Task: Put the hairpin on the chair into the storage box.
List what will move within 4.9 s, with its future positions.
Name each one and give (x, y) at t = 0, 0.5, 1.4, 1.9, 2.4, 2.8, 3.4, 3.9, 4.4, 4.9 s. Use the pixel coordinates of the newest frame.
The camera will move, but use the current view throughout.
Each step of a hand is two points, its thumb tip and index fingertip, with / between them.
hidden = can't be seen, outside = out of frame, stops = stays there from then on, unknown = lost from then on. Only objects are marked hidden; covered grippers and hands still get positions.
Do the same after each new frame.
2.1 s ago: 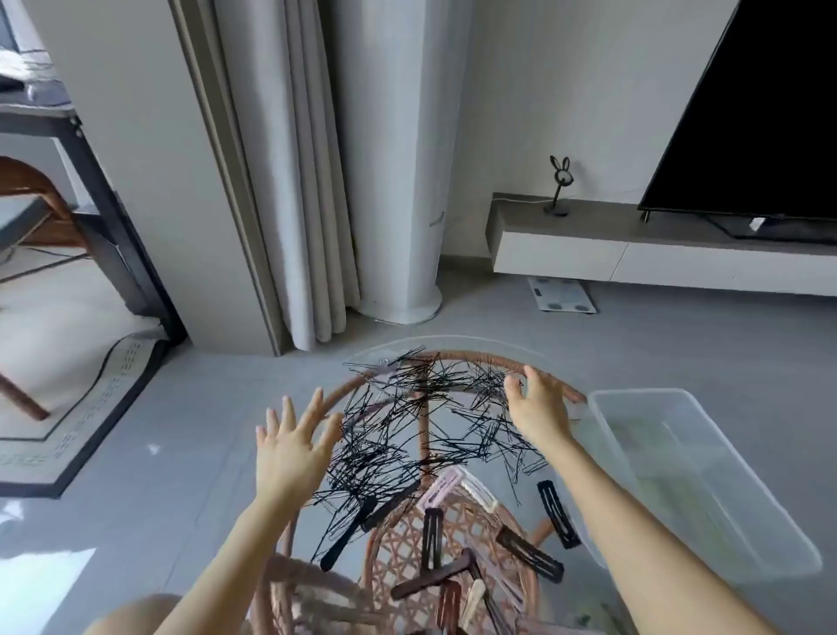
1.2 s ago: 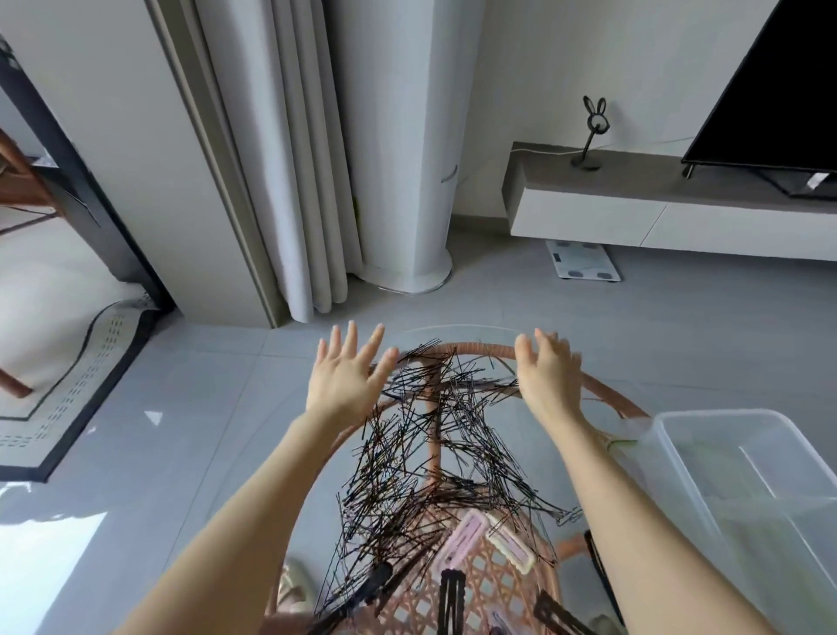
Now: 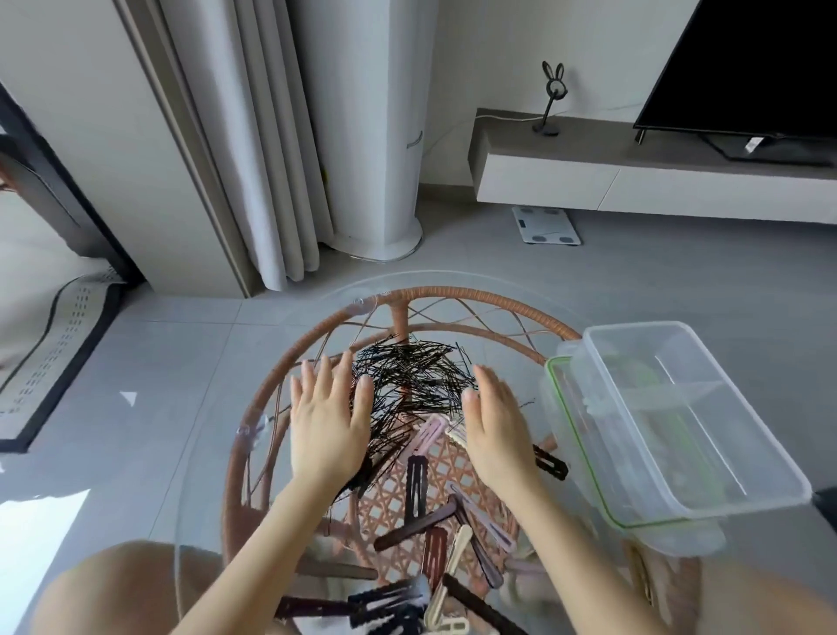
bunch of assorted hair clips: (425, 550) (425, 550) (425, 549) (447, 537) (440, 544) (426, 509) (449, 531) (433, 504) (442, 512) (464, 509)
green hair clip: hidden hidden outside outside (542, 597) (518, 588) (481, 576) (507, 559) (530, 544) (530, 544)
black snap hair clip: (547, 462) (547, 462) (547, 462) (547, 462) (547, 462) (527, 463) (499, 464) (476, 464) (481, 480) (687, 410)
left hand: (365, 375)/(345, 347) (373, 370)/(359, 343) outside (485, 619)/(492, 549) (339, 553)/(306, 485) (421, 494)/(397, 449) (477, 568)/(442, 474) (423, 569)/(427, 495) (420, 568)/(432, 518) (428, 503)/(430, 510)
right hand: (464, 386)/(473, 357) (498, 389)/(510, 366) (543, 540)/(534, 477) (513, 634)/(534, 518) (552, 561)/(566, 492) (445, 494)/(462, 451) (433, 630)/(474, 478) (484, 530)/(447, 489) (502, 510)/(498, 500) (679, 432)/(681, 425)

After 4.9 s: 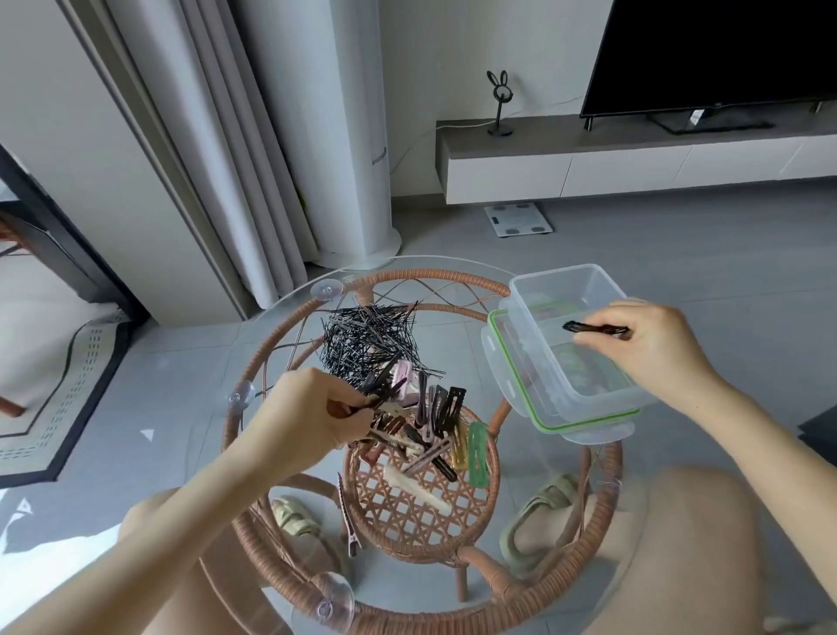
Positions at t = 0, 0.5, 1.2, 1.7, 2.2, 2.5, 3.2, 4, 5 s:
bunch of assorted hair clips: (418, 432) (418, 432) (418, 432) (402, 428) (394, 437) (393, 415) (393, 415) (398, 433) (412, 416)
green hair clip: (477, 454) (477, 454) (477, 454) (490, 456) (504, 459) (513, 460) (585, 382) stops
black snap hair clip: (595, 329) (625, 349) (600, 356) (587, 356) stops
left hand: (373, 411)/(375, 416) (548, 329)/(540, 340) (547, 327)/(552, 313) (397, 529)/(332, 431) (352, 492)/(361, 498) (364, 466)/(359, 483) (599, 325)/(585, 334) (405, 517)/(384, 411) (385, 419)/(389, 426)
right hand: (575, 337)/(576, 332) (610, 358)/(605, 343) (601, 355)/(599, 340) (398, 500)/(433, 391) (454, 441)/(431, 426) (474, 414)/(460, 399) (670, 344)/(640, 322) (396, 516)/(399, 402) (432, 411)/(421, 383)

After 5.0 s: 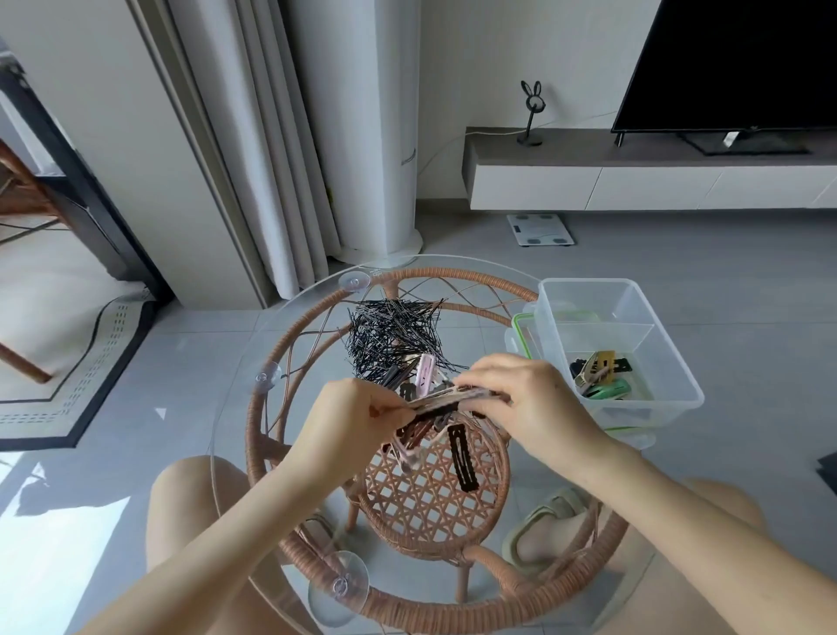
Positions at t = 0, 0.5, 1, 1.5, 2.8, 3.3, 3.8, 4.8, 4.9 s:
bunch of assorted hair clips: (438, 406) (608, 319) (612, 350) (615, 376) stops
left hand: (411, 407)/(413, 414) (556, 316)/(546, 328) (448, 407)/(436, 368) (440, 473)/(426, 391) (433, 397)/(426, 400) (622, 321)/(607, 328) (627, 385)/(609, 345) (419, 455)/(407, 435) (407, 450)/(405, 441)
right hand: (459, 403)/(449, 375) (613, 326)/(606, 307) (546, 409)/(537, 354) (469, 484)/(438, 384) (562, 397)/(569, 378) (637, 377)/(637, 358) (658, 357)/(655, 347) (453, 441)/(454, 436) (441, 448)/(442, 441)

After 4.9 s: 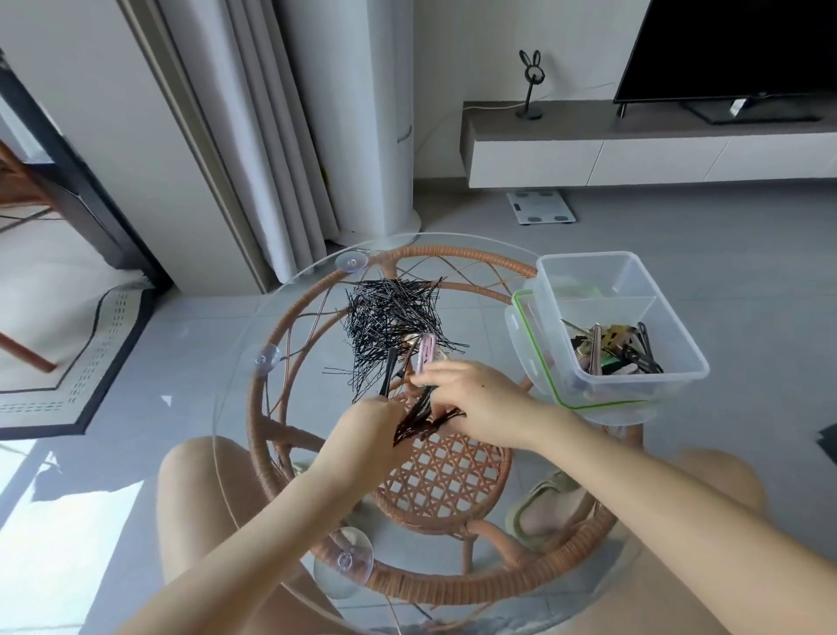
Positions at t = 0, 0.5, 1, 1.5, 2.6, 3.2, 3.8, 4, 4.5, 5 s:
pink hair clip: (425, 354) (425, 354) (425, 354) (425, 354) (429, 353) (600, 297) hidden hidden hidden hidden
cream hair clip: hidden (437, 355) (437, 355) (437, 355) hidden hidden (425, 348) (417, 346) (414, 343) (599, 289)
left hand: (405, 427)/(404, 419) (395, 393)/(401, 394) (620, 287)/(603, 302) (417, 310)/(424, 317) (373, 378)/(373, 387) (479, 315)/(482, 329) (442, 347)/(413, 354) (420, 354)/(405, 367) (421, 351)/(405, 371) (444, 322)/(445, 333)
right hand: (440, 424)/(441, 418) (490, 414)/(498, 407) (630, 335)/(643, 318) (521, 365)/(521, 352) (419, 369)/(439, 343) (579, 311)/(605, 269) (514, 334)/(509, 331) (458, 367)/(454, 372) (459, 357)/(458, 363) (587, 294)/(588, 290)

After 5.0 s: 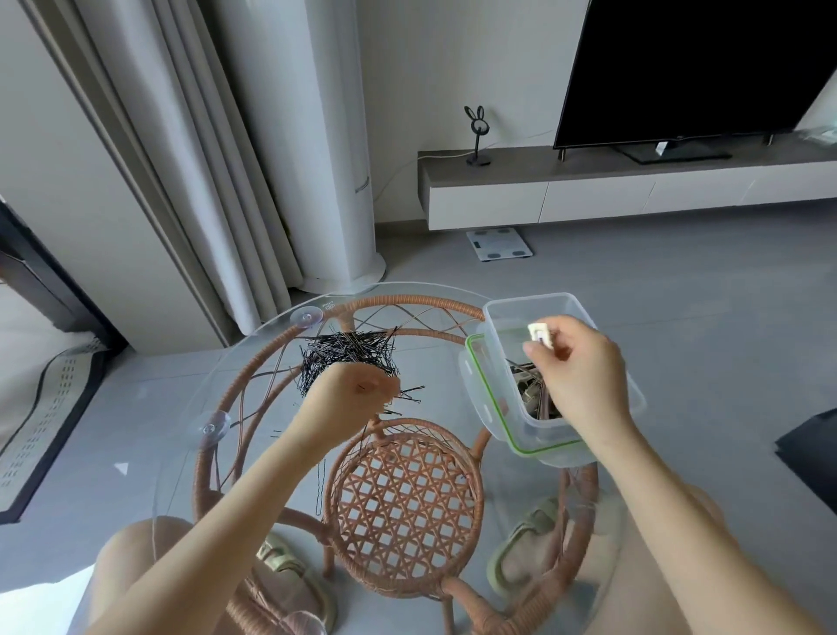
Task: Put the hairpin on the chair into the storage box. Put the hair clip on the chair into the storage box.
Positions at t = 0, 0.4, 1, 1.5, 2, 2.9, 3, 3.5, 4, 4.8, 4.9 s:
clear plastic storage box: (552, 360) (552, 360) (552, 360) (552, 360) (552, 360) (539, 364) (534, 370) (509, 370) stops
green-rimmed box lid: (526, 397) (526, 397) (526, 397) (526, 397) (526, 397) (525, 398) (518, 402) (501, 399) stops
pile of black bobby pins: (347, 357) (347, 357) (341, 382) (343, 446) (352, 451) (353, 450) (353, 450) (353, 450) (344, 436) (358, 449) (358, 449)
cream hair clip: (540, 335) (541, 375) stops
small bunch of black bobby pins: hidden hidden hidden hidden hidden hidden hidden hidden hidden (387, 372) (407, 348)
left hand: (395, 379)/(397, 389) (296, 371)/(293, 363) (337, 325)/(336, 316) (325, 383)/(353, 400) (326, 463)/(308, 434) (326, 398)/(313, 380) (326, 396)/(315, 379) (315, 402)/(313, 383) (330, 467)/(325, 405) (289, 431)/(294, 423) (287, 429)/(292, 422)
right hand: (528, 343)/(529, 339) (422, 369)/(427, 345) (346, 330)/(342, 320) (361, 394)/(345, 393) (399, 414)/(392, 405) (497, 374)/(498, 370) (494, 391)/(486, 382) (473, 395)/(459, 359) (346, 465)/(352, 392) (391, 350)/(388, 348) (413, 328)/(410, 325)

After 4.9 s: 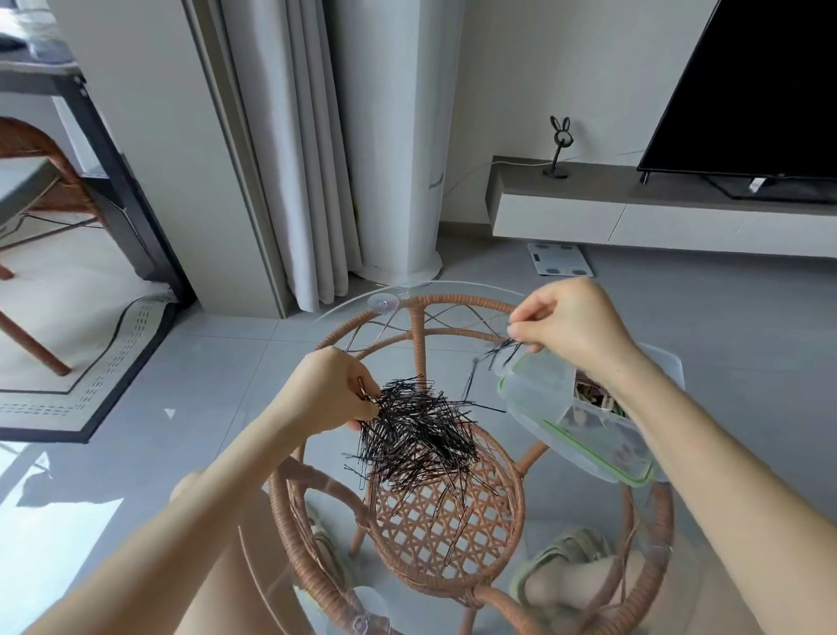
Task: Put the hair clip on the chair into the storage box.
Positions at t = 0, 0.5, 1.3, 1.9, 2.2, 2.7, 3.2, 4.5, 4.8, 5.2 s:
small bunch of black bobby pins: (502, 350) (533, 363) (540, 367) stops
small bunch of black bobby pins: (371, 397) (371, 385) (554, 327) (540, 363) stops
left hand: (373, 406)/(378, 401) (378, 399)/(382, 388) (536, 310)/(551, 308) (539, 328)/(552, 327) (425, 359)/(430, 355) (394, 389)/(397, 375) (389, 394)/(407, 401) (370, 422)/(359, 425) (369, 404)/(362, 404) (389, 366)/(389, 367)
right hand: (511, 331)/(510, 327) (535, 346)/(541, 352) (606, 324)/(604, 339) (612, 338)/(608, 352) (481, 418)/(475, 382) (451, 390)/(444, 373) (417, 409)/(403, 391) (454, 419)/(449, 391) (502, 379)/(504, 348) (545, 351)/(560, 351)

